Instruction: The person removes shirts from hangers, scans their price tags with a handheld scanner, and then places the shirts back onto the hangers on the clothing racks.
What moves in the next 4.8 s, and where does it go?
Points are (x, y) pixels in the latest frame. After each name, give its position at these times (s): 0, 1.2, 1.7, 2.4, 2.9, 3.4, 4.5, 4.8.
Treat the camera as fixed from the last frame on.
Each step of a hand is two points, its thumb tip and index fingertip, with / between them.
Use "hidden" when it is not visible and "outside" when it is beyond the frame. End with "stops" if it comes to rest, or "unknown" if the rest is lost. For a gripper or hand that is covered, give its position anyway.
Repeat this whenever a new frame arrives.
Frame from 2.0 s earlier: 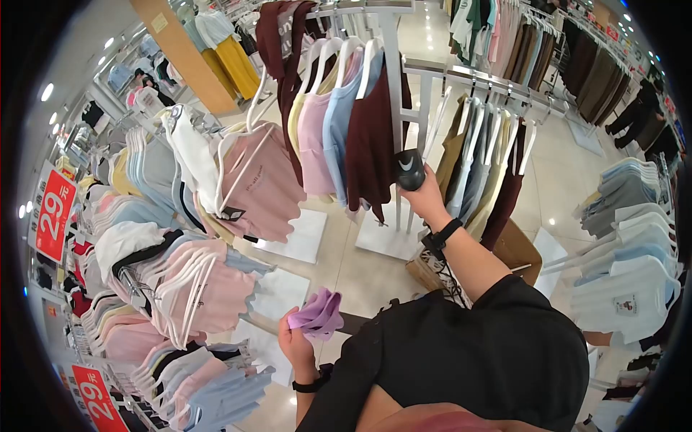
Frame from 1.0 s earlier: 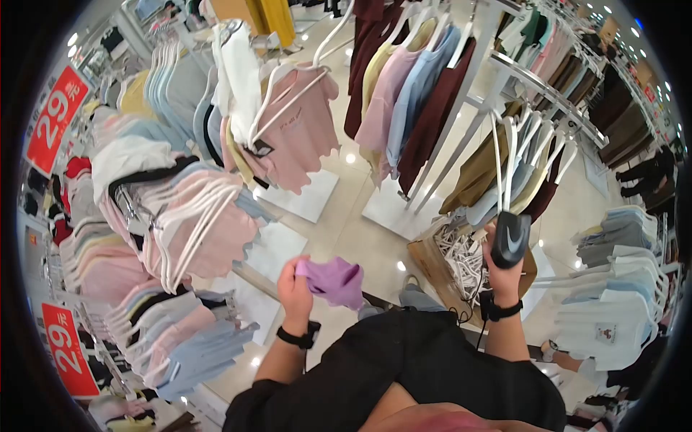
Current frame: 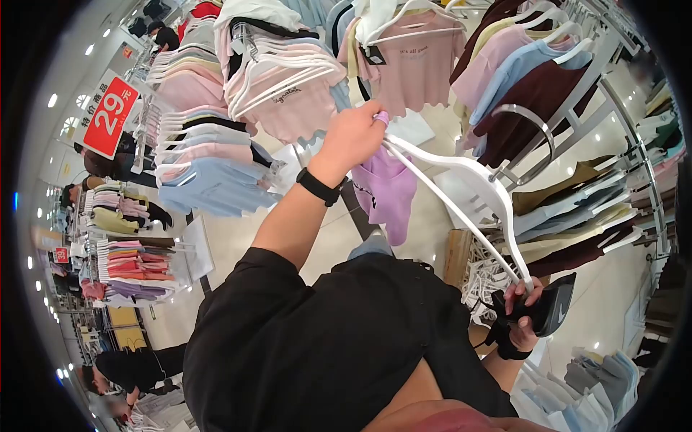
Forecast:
black handheld barcode scanner: (551, 306) (540, 313) (565, 283) (468, 191) (488, 213) (489, 260) (477, 279) (506, 278)
purple printed shirt: (385, 190) (441, 185) (453, 198) (410, 214) (414, 223) (415, 226) (415, 237) (416, 233)
white plastic hanger: (470, 189) (498, 171) (483, 148) (445, 186) (435, 216) (424, 203) (421, 221) (439, 203)
left hand: (380, 116)/(381, 117) (464, 127)/(479, 111) (442, 129)/(446, 112) (409, 180)/(415, 163) (395, 219)/(397, 209) (382, 203)/(384, 192) (384, 222)/(387, 206) (357, 204)/(359, 180)
right hand: (520, 324)/(528, 301) (500, 317)/(516, 301) (547, 301)/(554, 250) (450, 221)/(453, 198) (473, 238)/(477, 226) (482, 274)/(490, 240) (465, 288)/(469, 254) (482, 282)/(493, 252)

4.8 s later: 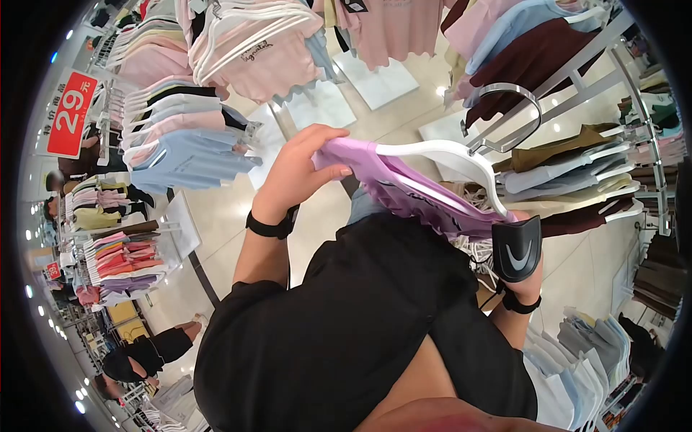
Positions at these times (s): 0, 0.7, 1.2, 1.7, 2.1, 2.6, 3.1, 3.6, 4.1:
black handheld barcode scanner: (517, 248) (533, 271) (488, 282) (500, 271) (546, 240) (615, 135) (560, 114) (542, 145) hidden
purple printed shirt: (416, 197) (435, 180) (404, 205) (437, 214) (478, 201) (541, 159) (509, 148) (528, 140) (528, 140)
white plastic hanger: (443, 162) (453, 149) (427, 177) (493, 169) (559, 155) (619, 119) (596, 111) (589, 110) (589, 110)
left hand: (346, 166)/(347, 138) (368, 114)/(371, 105) (384, 146)/(390, 138) (463, 139)/(475, 127) (419, 131)/(429, 113) (320, 147)/(315, 149) (336, 144)/(335, 146) (335, 131)/(333, 134) (339, 145)/(335, 148)
right hand: (491, 251)/(503, 219) (501, 258)/(507, 228) (469, 305)/(483, 246) (460, 269)/(494, 245) (507, 218)/(532, 217) (581, 113)/(592, 123) (528, 104)/(552, 114) (515, 137)/(547, 145) (420, 280)/(422, 286)

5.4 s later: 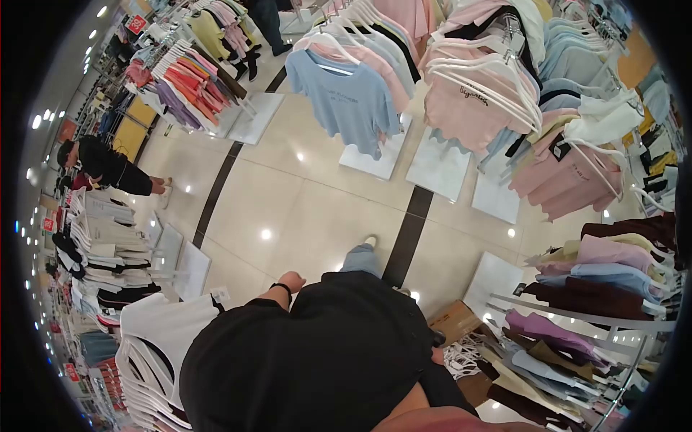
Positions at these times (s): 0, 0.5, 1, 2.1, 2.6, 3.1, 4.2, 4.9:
black handheld barcode scanner: (437, 338) (432, 317) (413, 297) (423, 233) (420, 176) (384, 167) hidden hidden
left hand: (305, 280)/(299, 285) (338, 201)/(334, 209) (278, 225)/(282, 225) (277, 211)/(279, 214) (285, 177)/(285, 181) (257, 210)/(256, 214) (237, 121)/(237, 124) (272, 57)/(271, 60)
right hand: (426, 341)/(429, 344) (419, 320)/(420, 323) (399, 297)/(400, 302) (412, 240)/(420, 247) (410, 183)/(413, 189) (375, 176)/(380, 180) (307, 142)/(308, 149) (302, 92)/(301, 99)

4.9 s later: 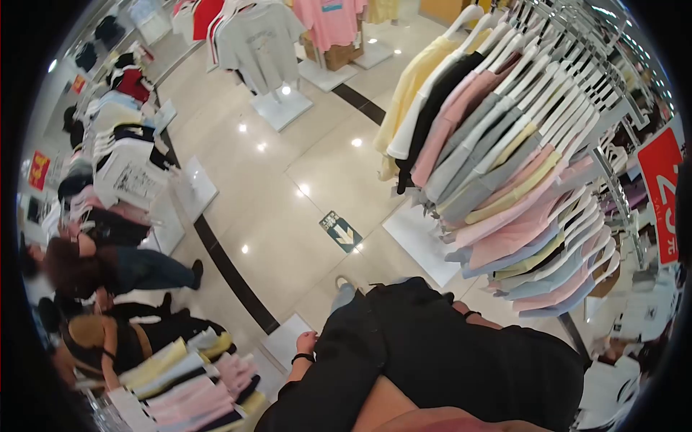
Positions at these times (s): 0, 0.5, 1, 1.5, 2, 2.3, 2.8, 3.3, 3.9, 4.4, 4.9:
black handheld barcode scanner: hidden (408, 259) (402, 216) (396, 174) (388, 135) (410, 117) (466, 75) (495, 33) outside (525, 3) (527, 4)
left hand: (315, 330)/(315, 333) (263, 254)/(265, 258) (253, 200)/(254, 201) (305, 103)/(300, 107) (352, 57)/(348, 61) (388, 48)/(385, 51) (421, 22)/(417, 24) (526, 2)/outside (535, 8)/(538, 9) (534, 2)/(535, 5) (538, 8)/(539, 11)
right hand: (444, 308)/(449, 311) (402, 269)/(409, 275) (387, 228)/(389, 236) (353, 203)/(355, 216) (378, 128)/(377, 139) (401, 111)/(401, 122) (459, 70)/(462, 78) (487, 28)/(491, 33) outside/(530, 2) (519, 3)/(528, 3) (520, 7)/(528, 8)

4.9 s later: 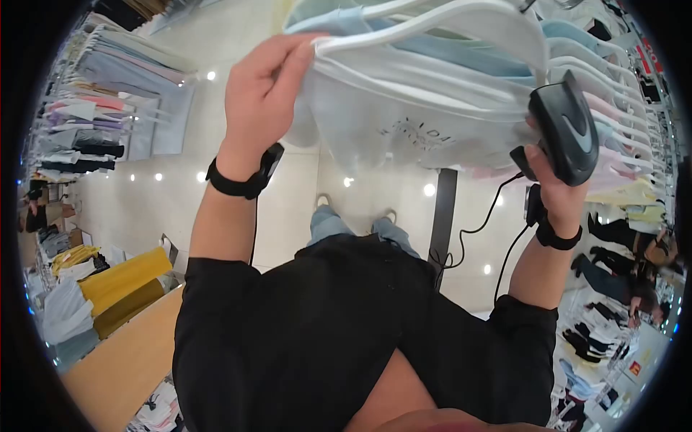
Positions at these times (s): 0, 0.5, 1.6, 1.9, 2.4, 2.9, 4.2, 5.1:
black handheld barcode scanner: (563, 127) (569, 134) (530, 133) (515, 151) (470, 240) (503, 266) (445, 216) (423, 264)
white Holiday T-shirt: (411, 124) (404, 112) (423, 160) (414, 159) (415, 210) (429, 182) (374, 221) (347, 182)
white plastic hanger: (449, 27) (427, 38) (440, 41) stops
left hand: (306, 48)/(318, 46) (267, 29)/(287, 27) (371, 176)/(377, 187) (360, 183)/(366, 193) (414, 231)/(419, 210) (461, 229)/(476, 202) (386, 258)/(378, 209) (384, 221)/(388, 212)
right hand: (528, 151)/(541, 117) (530, 149)/(544, 117) (495, 163)/(515, 122) (483, 173)/(503, 140) (444, 262)/(462, 216) (487, 275)/(490, 253) (430, 245)/(436, 209) (412, 299)/(415, 282)

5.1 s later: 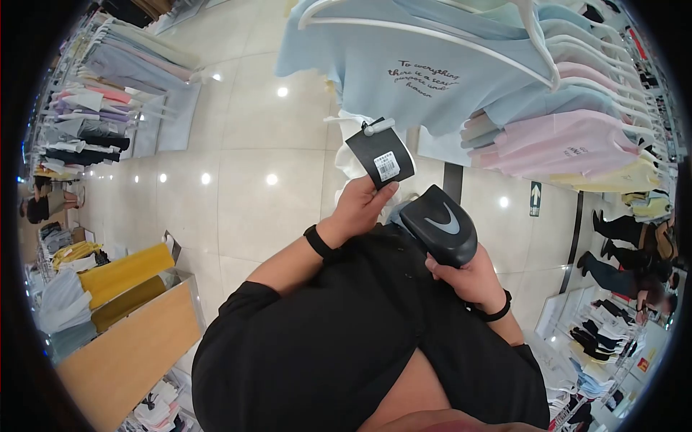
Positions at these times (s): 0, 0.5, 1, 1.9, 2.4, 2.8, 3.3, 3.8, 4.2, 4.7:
black handheld barcode scanner: (438, 226) (435, 231) (484, 225) (462, 220) (452, 196) (438, 212) (411, 243) (556, 112) (525, 93) (541, 118)
white Holiday T-shirt: (355, 160) (367, 176) (353, 176) (352, 182) (365, 194) (343, 196) (320, 202) (291, 195) (313, 186) (340, 180)
white plastic hanger: (438, 19) (438, 19) (438, 19) (438, 19) (438, 19) (438, 19) (438, 19) (438, 19) outside (430, 4)
left hand: (395, 186)/(399, 179) (395, 196)/(401, 187) (393, 211)/(395, 205) (333, 184)/(339, 173) (319, 204)/(317, 173) (281, 179)/(286, 171) (270, 177)/(280, 166) (264, 191)/(271, 177) (268, 185)/(275, 171) (310, 172)/(314, 155)
right hand: (428, 264)/(430, 246) (421, 269)/(426, 256) (451, 259)/(456, 228) (454, 248)/(461, 209) (426, 225)/(438, 186) (424, 236)/(434, 189) (415, 257)/(411, 225) (534, 122)/(571, 75) (521, 107)/(532, 79) (528, 132)/(535, 99)

